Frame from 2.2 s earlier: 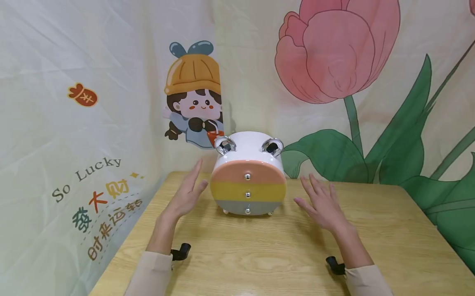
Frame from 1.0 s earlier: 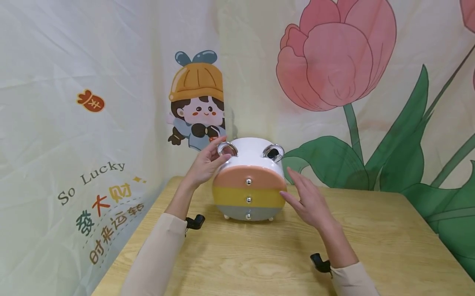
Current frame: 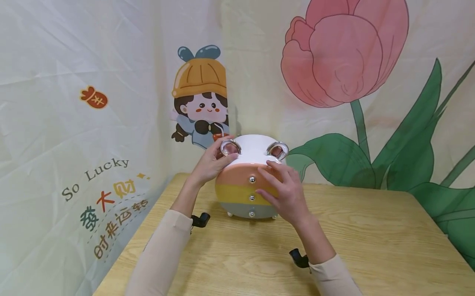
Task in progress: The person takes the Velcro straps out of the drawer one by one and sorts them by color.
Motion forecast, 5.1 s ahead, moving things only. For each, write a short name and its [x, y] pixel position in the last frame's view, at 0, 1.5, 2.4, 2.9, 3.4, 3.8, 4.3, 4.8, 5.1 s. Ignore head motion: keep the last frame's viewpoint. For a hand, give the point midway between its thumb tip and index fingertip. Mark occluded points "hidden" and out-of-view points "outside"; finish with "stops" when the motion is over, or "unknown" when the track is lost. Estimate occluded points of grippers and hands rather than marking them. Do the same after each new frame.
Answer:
pink drawer with silver knob: [251, 176] [250, 176] [250, 180] [249, 184] [247, 189] [247, 191] [247, 193] [247, 195] [248, 197]
right hand: [245, 181] [237, 181] [237, 187] [237, 190] [235, 196] [236, 199] [236, 201] [237, 203] [237, 206]

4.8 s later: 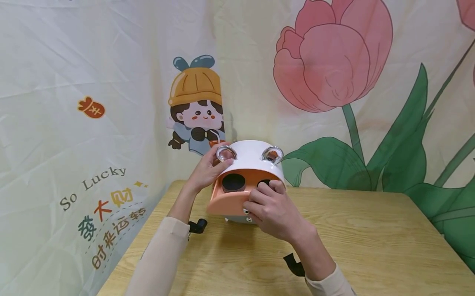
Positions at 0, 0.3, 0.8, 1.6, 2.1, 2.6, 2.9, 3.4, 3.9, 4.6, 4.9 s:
smaller black Velcro roll: [264, 183] [264, 183] [264, 183] [264, 183] [264, 183] [264, 183] [264, 183] [264, 183] [273, 192] stops
right hand: [233, 207] [233, 210] [234, 212] [257, 187] [255, 185] [254, 186] [253, 188] [253, 193] stops

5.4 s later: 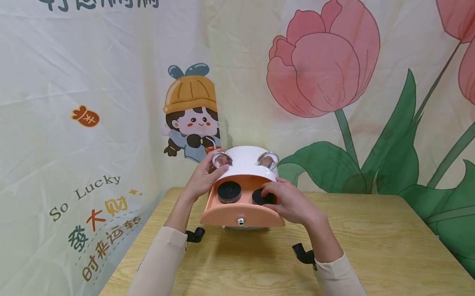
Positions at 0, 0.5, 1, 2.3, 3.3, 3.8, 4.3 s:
smaller black Velcro roll: [262, 197] [263, 194] [276, 189] [300, 197] [300, 205] [301, 207] [298, 213]
right hand: [248, 202] [251, 200] [262, 195] [283, 199] [283, 206] [283, 208] [282, 213]

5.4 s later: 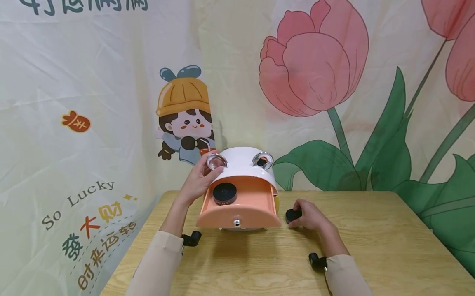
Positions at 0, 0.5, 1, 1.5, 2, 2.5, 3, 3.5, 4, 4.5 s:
right hand: [278, 216] [279, 190] [276, 174] [258, 182] [243, 192] [236, 193] [225, 195] [217, 194] [211, 196] [214, 198]

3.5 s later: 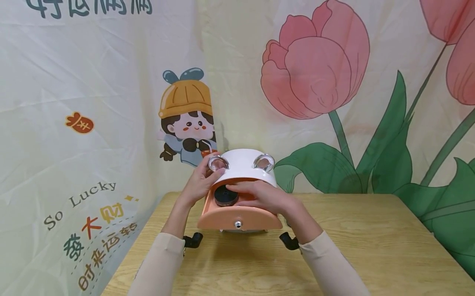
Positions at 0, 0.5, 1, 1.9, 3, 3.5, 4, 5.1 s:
larger black Velcro roll: [226, 196] [225, 196] [227, 197] [230, 198] [239, 196] [247, 192] [260, 188] [285, 186]
right hand: [219, 195] [213, 197] [216, 200] [220, 200] [230, 199] [236, 197] [249, 194] [273, 191]

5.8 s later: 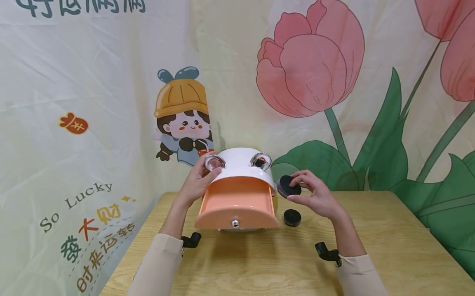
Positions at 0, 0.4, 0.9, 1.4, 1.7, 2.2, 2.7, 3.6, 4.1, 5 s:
larger black Velcro roll: [289, 187] [291, 189] [297, 194] [304, 204] [306, 205] [311, 211] [313, 214] [310, 216] stops
right hand: [277, 192] [278, 193] [282, 198] [288, 207] [291, 208] [296, 212] [297, 216] [297, 217] [291, 187] [270, 184]

